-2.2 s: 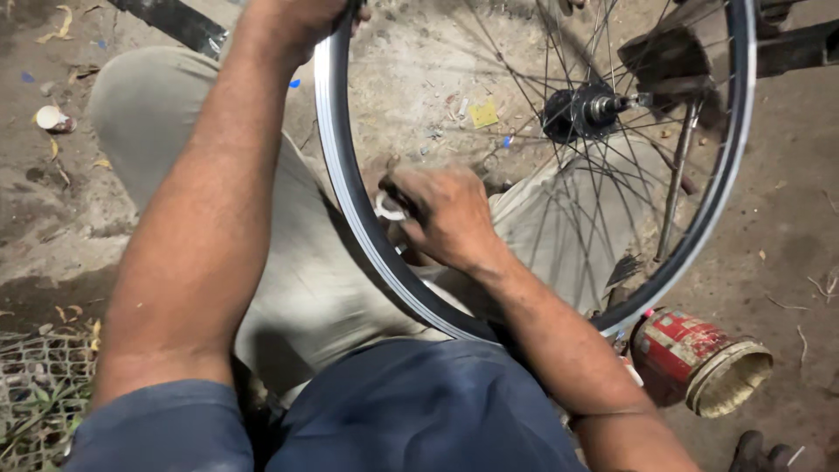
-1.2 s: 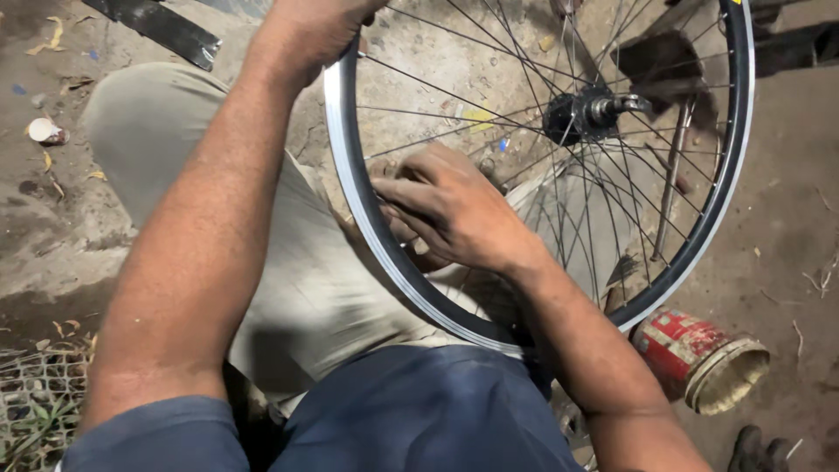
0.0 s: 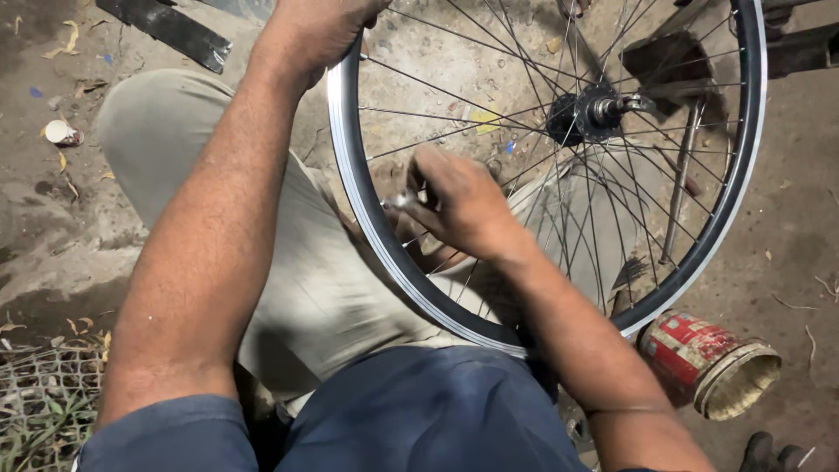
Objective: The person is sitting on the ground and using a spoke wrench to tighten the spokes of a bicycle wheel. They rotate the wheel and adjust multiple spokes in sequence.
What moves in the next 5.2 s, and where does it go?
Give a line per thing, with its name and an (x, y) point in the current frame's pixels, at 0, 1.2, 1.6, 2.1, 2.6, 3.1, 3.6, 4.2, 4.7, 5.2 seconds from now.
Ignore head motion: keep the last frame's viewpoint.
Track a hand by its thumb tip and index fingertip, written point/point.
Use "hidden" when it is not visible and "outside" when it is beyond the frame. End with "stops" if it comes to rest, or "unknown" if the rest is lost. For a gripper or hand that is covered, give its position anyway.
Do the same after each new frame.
round metal spoke wrench: (401, 201) (395, 141) (433, 189) (405, 193) (403, 194) (398, 193) (401, 193) (394, 197) (391, 158) (396, 160)
left hand: outside/(374, 11) outside outside outside outside outside outside outside (396, 1)/outside (402, 8)/outside
right hand: (397, 211)/(411, 182) (400, 156)/(415, 144) (443, 205)/(442, 190) (407, 207)/(400, 184) (418, 203)/(415, 185) (409, 210)/(401, 184) (405, 202)/(410, 185) (398, 208)/(388, 175) (389, 163)/(391, 140) (391, 186)/(409, 164)

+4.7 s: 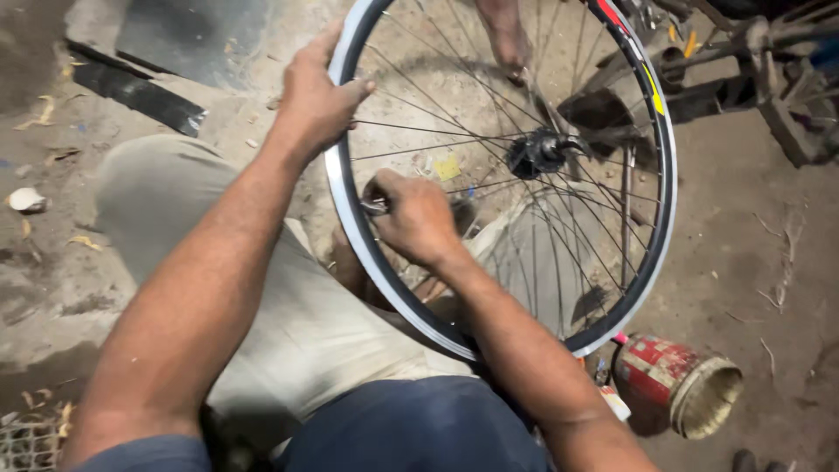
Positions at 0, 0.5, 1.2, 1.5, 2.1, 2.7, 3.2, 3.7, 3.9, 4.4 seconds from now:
round metal spoke wrench: (375, 206) (379, 207) (390, 239) (395, 241) (399, 236) (387, 233) (376, 196) (401, 218) (382, 228) (392, 229)
left hand: (372, 81)/(351, 14) (377, 86)/(361, 46) (378, 81)/(362, 72) (378, 80)/(363, 43) (378, 76)/(364, 51) (377, 75)/(362, 54) (366, 76)/(358, 48) (366, 71)/(351, 69) (363, 71)/(354, 55) (361, 71)/(353, 58)
right hand: (373, 210)/(374, 191) (377, 230)/(391, 210) (400, 247)/(384, 222) (405, 255)/(395, 233) (397, 239)/(406, 218) (392, 231)/(392, 221) (379, 214)/(388, 199) (411, 234)/(391, 210) (397, 237)/(375, 216) (389, 235)/(380, 207)

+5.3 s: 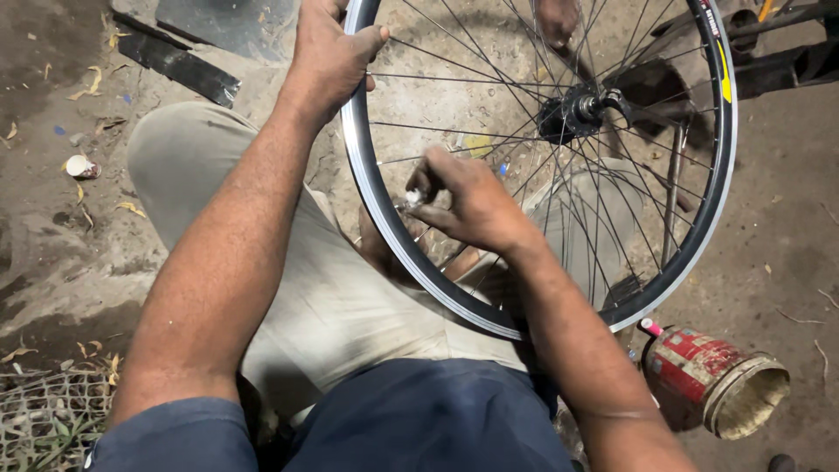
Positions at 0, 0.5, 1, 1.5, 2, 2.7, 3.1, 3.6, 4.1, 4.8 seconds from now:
spoked bicycle wheel: (561, 117) (557, 127) (558, 123) (550, 125) (560, 125) (559, 130) (565, 121) (566, 150) (570, 147) (561, 139)
round metal spoke wrench: (413, 198) (395, 159) (396, 163) (423, 188) (410, 203) (399, 204) (403, 204) (386, 167) (403, 173) (398, 192)
left hand: (386, 30)/(375, 20) (392, 36)/(374, 16) (392, 38)/(378, 27) (381, 36)/outside (386, 42)/outside (383, 41)/outside (382, 34)/outside (394, 43)/outside (393, 45)/outside (395, 28)/outside
right hand: (410, 210)/(422, 187) (384, 170)/(385, 148) (403, 183)/(414, 169) (420, 199)/(405, 177) (407, 214)/(408, 184) (404, 221)/(398, 188) (399, 218)/(411, 204) (387, 181)/(398, 166) (393, 176)/(398, 161) (410, 195)/(401, 175)

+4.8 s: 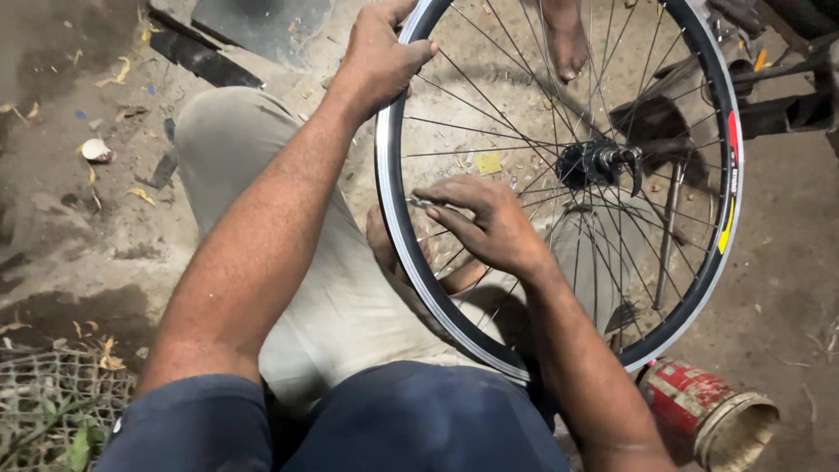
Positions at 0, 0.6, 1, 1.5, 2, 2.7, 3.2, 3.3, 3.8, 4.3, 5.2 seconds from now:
spoked bicycle wheel: (578, 165) (585, 166) (587, 169) (588, 166) (591, 152) (592, 156) (589, 157) (587, 158) (584, 155) (583, 152) (579, 160)
round metal spoke wrench: (421, 202) (418, 203) (416, 208) (416, 205) (419, 165) (435, 205) (421, 198) (425, 201) (427, 196) (424, 194) (407, 169)
left hand: (430, 46)/(429, 15) (432, 49)/outside (428, 52)/(426, 3) (435, 49)/outside (428, 60)/outside (434, 54)/outside (431, 56)/outside (431, 54)/outside (431, 52)/outside (428, 50)/outside (429, 38)/outside
right hand: (433, 206)/(425, 186) (418, 214)/(419, 194) (411, 214)/(418, 189) (415, 204)/(418, 195) (415, 181)/(430, 167) (443, 213)/(428, 187) (420, 207)/(427, 182) (418, 212)/(423, 185) (424, 214)/(424, 186) (420, 191)/(429, 177) (409, 176)/(426, 165)

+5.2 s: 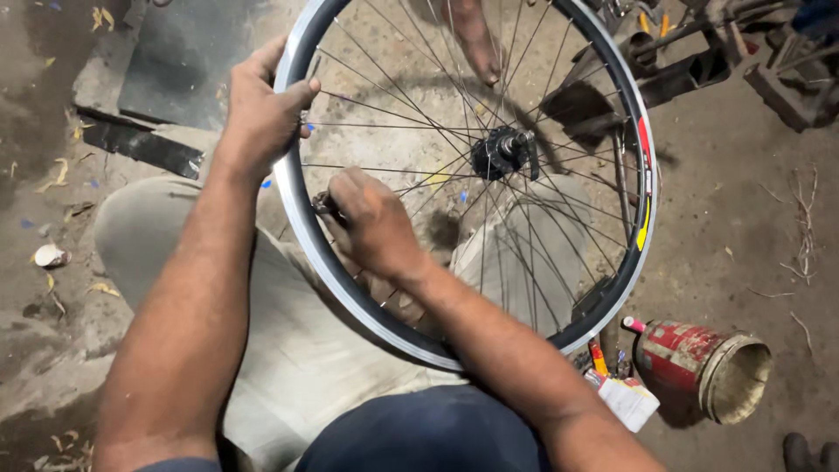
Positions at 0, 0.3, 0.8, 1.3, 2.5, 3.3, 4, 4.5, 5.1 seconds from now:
round metal spoke wrench: (323, 205) (336, 201) (357, 221) (347, 237) (349, 236) (355, 245) (348, 243) (347, 248) (341, 178)
left hand: (318, 78)/(306, 27) (321, 86)/(303, 33) (324, 87)/(318, 68) (326, 88)/(320, 81) (326, 84)/(314, 88) (318, 97)/(302, 50) (318, 95)/(306, 48) (318, 97)/(301, 47) (335, 95)/(321, 48)
right hand: (328, 210)/(339, 196) (351, 220)/(354, 202) (368, 237)/(371, 224) (354, 241)/(345, 229) (354, 235)/(347, 221) (354, 256)/(343, 226) (349, 259)/(347, 237) (355, 262)/(346, 237) (341, 186)/(347, 172)

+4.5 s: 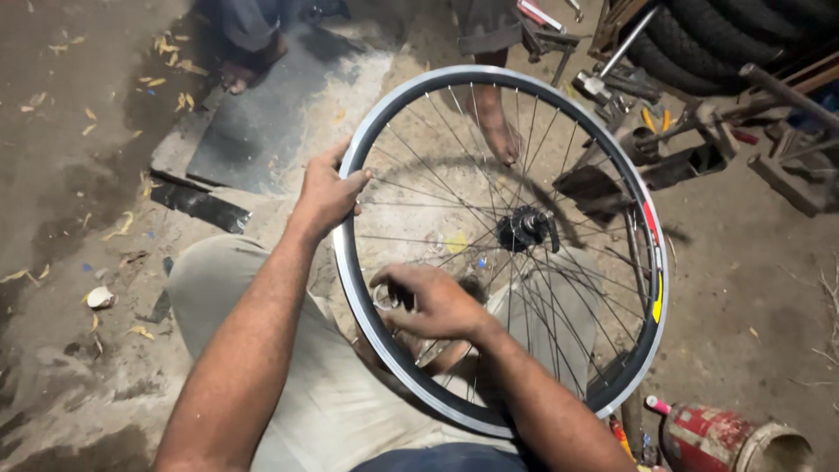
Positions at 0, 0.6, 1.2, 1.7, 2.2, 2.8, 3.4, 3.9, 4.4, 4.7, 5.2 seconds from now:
round metal spoke wrench: (385, 299) (387, 238) (411, 254) (387, 266) (390, 267) (387, 263) (444, 243) (390, 291) stops
left hand: (373, 172)/(364, 134) (387, 171)/(379, 136) (380, 165)/(379, 152) (379, 167)/(376, 130) (379, 167)/(376, 128) (381, 167)/(377, 124) (377, 173)/(372, 140) (379, 169)/(370, 151) (377, 170)/(371, 152) (377, 169)/(369, 156) (376, 170)/(367, 143)
right hand: (391, 313)/(386, 289) (385, 245)/(392, 233) (417, 266)/(417, 255) (386, 273)/(388, 253) (387, 271)/(390, 249) (385, 281)/(387, 261) (430, 265)/(436, 254) (392, 297)/(387, 286) (393, 306)/(392, 285) (390, 299)/(395, 279) (392, 303)/(388, 282)

